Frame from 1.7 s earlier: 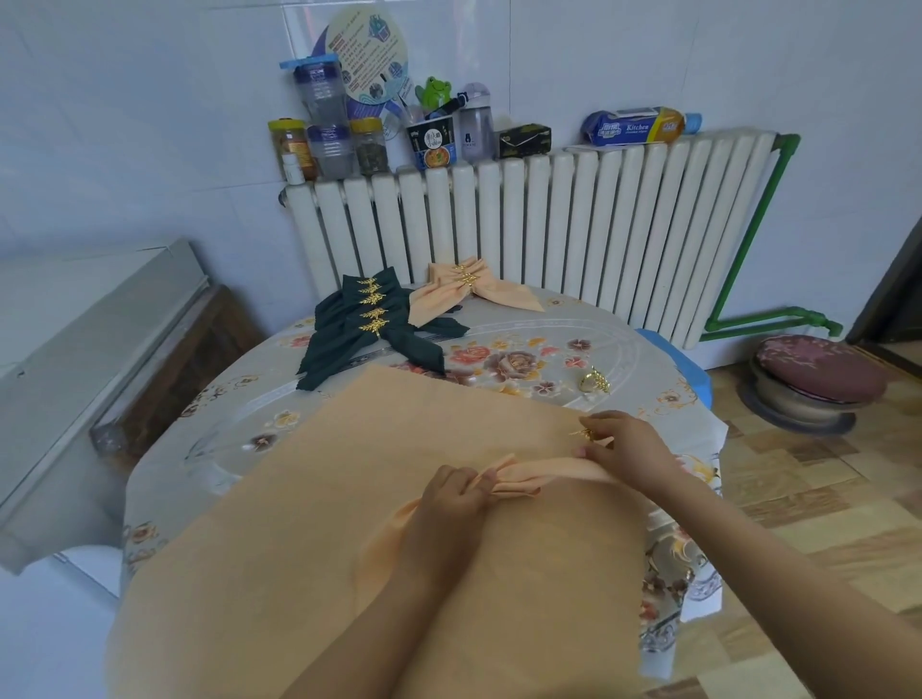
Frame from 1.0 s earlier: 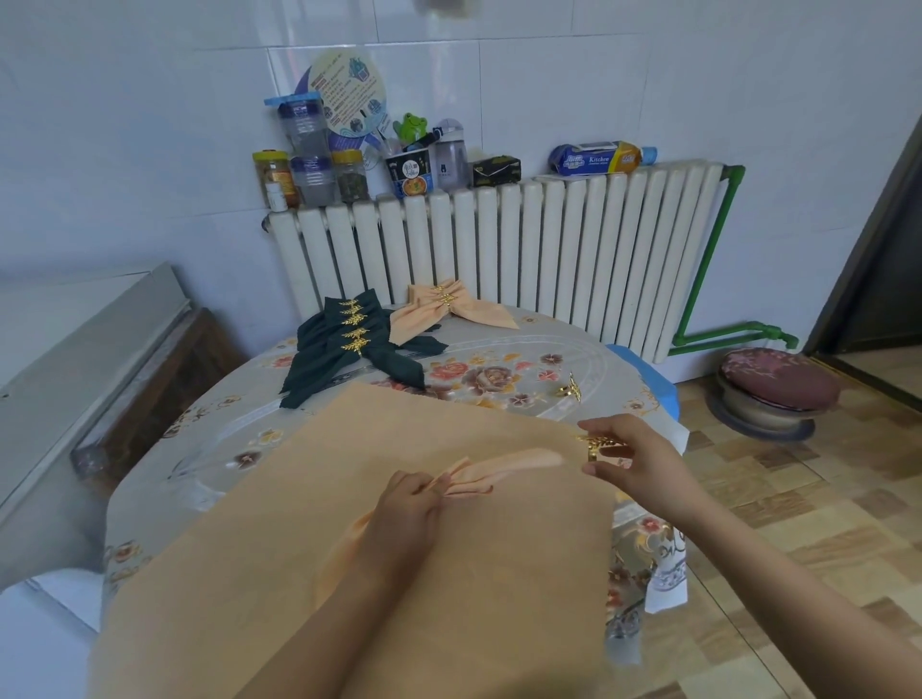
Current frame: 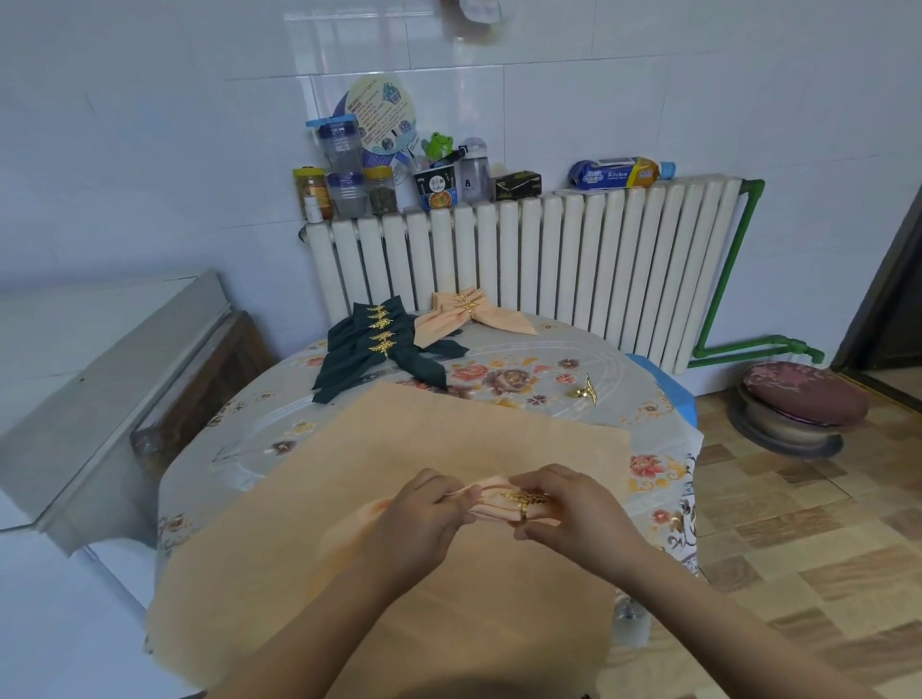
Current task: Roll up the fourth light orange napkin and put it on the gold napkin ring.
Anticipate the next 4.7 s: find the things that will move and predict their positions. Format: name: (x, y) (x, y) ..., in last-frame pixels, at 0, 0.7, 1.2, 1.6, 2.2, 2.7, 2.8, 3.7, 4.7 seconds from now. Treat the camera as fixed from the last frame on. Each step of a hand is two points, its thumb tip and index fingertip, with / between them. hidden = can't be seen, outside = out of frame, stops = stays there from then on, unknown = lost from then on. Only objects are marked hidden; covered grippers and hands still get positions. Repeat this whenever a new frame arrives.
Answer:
light orange napkin: (487, 500) (488, 537) (481, 554) (483, 553) (494, 555) (452, 565) (450, 565) (474, 564) (428, 594)
gold leaf napkin ring: (527, 502) (522, 526) (503, 542) (492, 539) (476, 545) (469, 543) (466, 542) (455, 550) (450, 553)
left hand: (470, 511)/(482, 490) (475, 538)/(488, 523) (465, 554)/(483, 536) (497, 577)/(497, 513) (482, 567)/(478, 530) (450, 548)/(445, 543) (444, 549)/(441, 551) (475, 576)/(474, 535) (446, 578)/(422, 601)
right hand: (511, 527)/(506, 472) (509, 559)/(507, 517) (501, 568)/(479, 516) (499, 568)/(497, 522) (502, 571)/(498, 528) (474, 556)/(474, 532) (471, 559)/(466, 533) (470, 573)/(468, 503) (453, 565)/(449, 540)

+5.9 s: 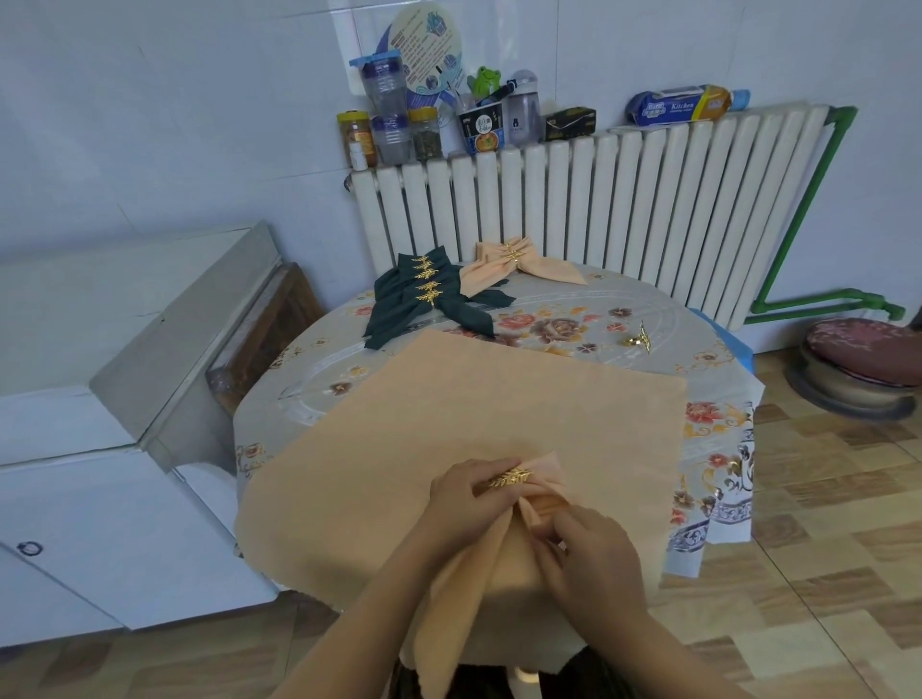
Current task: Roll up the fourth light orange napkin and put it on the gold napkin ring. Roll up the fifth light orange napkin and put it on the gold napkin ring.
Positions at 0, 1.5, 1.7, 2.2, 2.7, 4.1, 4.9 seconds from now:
light orange napkin: (507, 516) (499, 457) (475, 397) (477, 275) (512, 248) (508, 270) (508, 270)
gold leaf napkin ring: (511, 477) (503, 439) (479, 383) (484, 268) (523, 238) (518, 260) (518, 260)
light orange napkin: (464, 451) (464, 451) (464, 451) (464, 451) (464, 451) (464, 451) (491, 477)
left hand: (521, 487)/(523, 456) (441, 438)/(439, 443) (422, 383)/(419, 386) (459, 279)/(447, 263) (501, 253)/(493, 232) (493, 294)/(490, 282) (471, 527)/(449, 479)
right hand: (537, 549)/(542, 549) (548, 415)/(544, 426) (525, 365)/(515, 363) (518, 270)/(519, 268) (538, 242)/(546, 237) (518, 288)/(517, 267) (548, 540)/(533, 473)

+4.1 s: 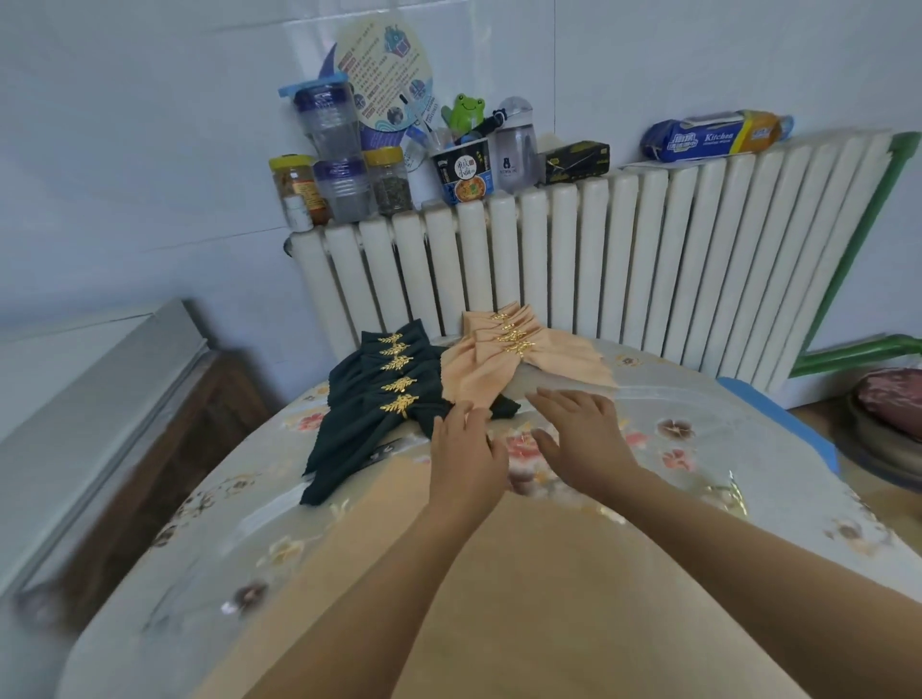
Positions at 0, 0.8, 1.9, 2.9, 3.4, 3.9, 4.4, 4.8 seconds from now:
light orange napkin: (526, 613) outside outside outside outside (482, 692) outside outside
left hand: (493, 428)/(487, 403) outside outside (413, 663)/(405, 679) (398, 574)/(400, 584) (423, 558)/(415, 568) (374, 608)/(373, 570) outside
right hand: (531, 418)/(526, 380) outside outside (489, 667)/(481, 620) (496, 560)/(513, 537) (482, 535)/(502, 550) (470, 540)/(494, 505) outside

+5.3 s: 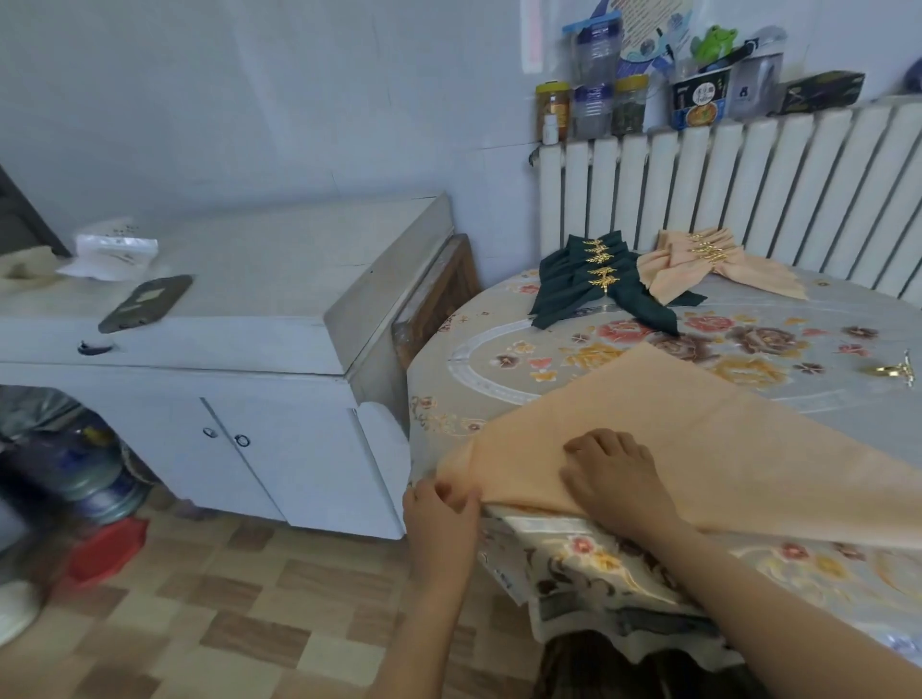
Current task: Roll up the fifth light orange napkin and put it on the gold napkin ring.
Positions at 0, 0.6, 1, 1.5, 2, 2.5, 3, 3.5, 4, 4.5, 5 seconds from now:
light orange napkin: (677, 447) (681, 456) (684, 457) (678, 453) (682, 455) (632, 468) (634, 468) (647, 466) (654, 436) stops
left hand: (476, 482)/(452, 482) (413, 458)/(419, 455) (400, 423)/(417, 433) (523, 441)/(528, 408) (550, 423)/(552, 399) (553, 398)/(545, 390) (551, 389)/(552, 391) (623, 361)/(617, 350) (632, 353)/(645, 353) (660, 368)/(647, 362) (648, 369)/(649, 372)
right hand: (564, 463)/(564, 440) (562, 465)/(564, 440) (562, 463)/(573, 423) (562, 464)/(577, 402) (572, 460)/(606, 390) (617, 394)/(633, 342) (676, 372)/(685, 361) (672, 360)/(672, 359) (687, 368)/(666, 363) (651, 370)/(660, 356) (663, 368)/(668, 372)

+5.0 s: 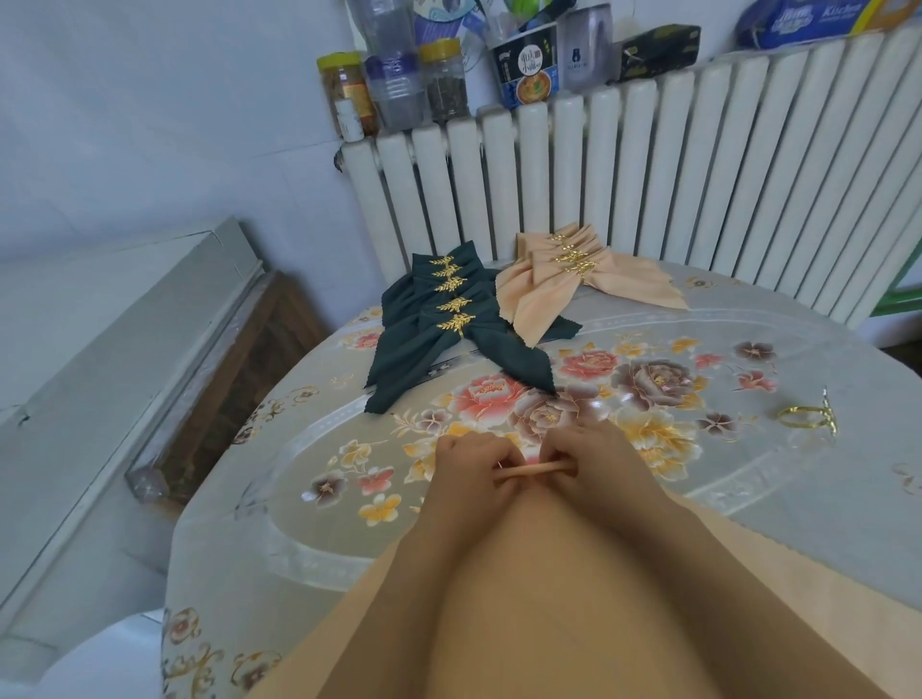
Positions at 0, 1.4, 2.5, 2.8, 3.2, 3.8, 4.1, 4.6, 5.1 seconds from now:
light orange napkin: (547, 598) outside outside outside outside outside outside outside outside
left hand: (522, 473)/(524, 476) (513, 594)/(527, 577) (545, 682)/(530, 662) (529, 666)/(519, 611) outside outside outside outside outside
right hand: (541, 470)/(549, 474) (600, 574)/(595, 568) (622, 649)/(629, 631) (635, 640)/(625, 583) outside/(669, 675) outside outside outside outside

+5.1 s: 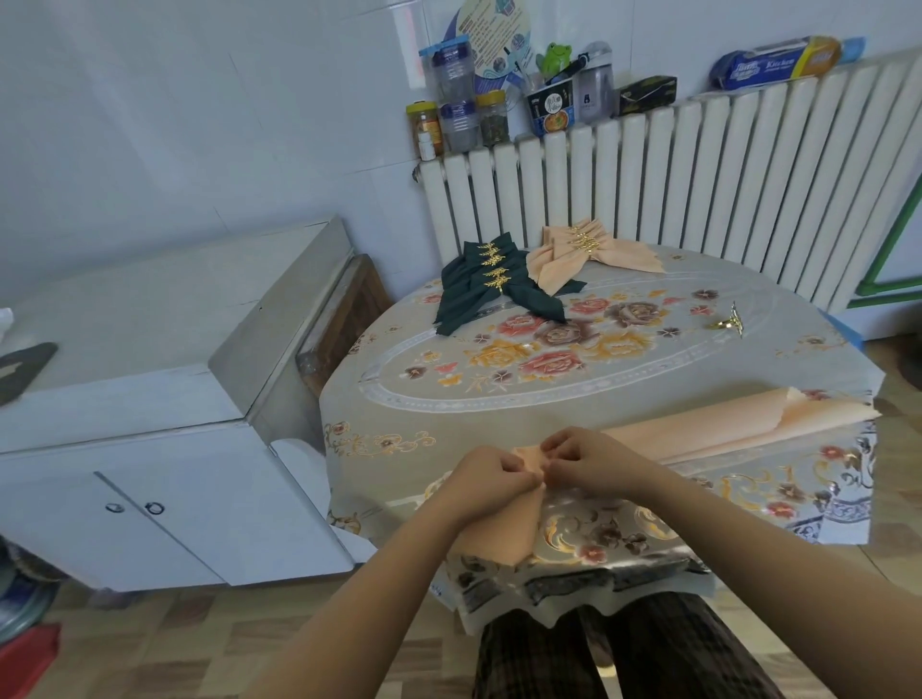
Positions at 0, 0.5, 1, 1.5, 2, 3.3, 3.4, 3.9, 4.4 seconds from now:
light orange napkin: (536, 468) (543, 475) (559, 472) (585, 465) (608, 469) (582, 474) (579, 474) (588, 469) (584, 464)
left hand: (537, 476)/(535, 490) (499, 477)/(531, 458) (539, 482)/(544, 446) (562, 472)/(566, 436) (568, 478)/(573, 439) (561, 457)/(547, 461) (557, 454)/(548, 446) (585, 477)/(584, 431) (567, 468)/(584, 418)
right hand: (542, 464)/(549, 480) (559, 477)/(567, 478) (561, 463)/(570, 454) (587, 462)/(602, 464) (619, 440)/(636, 427) (605, 457)/(591, 440) (598, 460)/(585, 444) (593, 479)/(584, 461) (602, 470)/(584, 460)

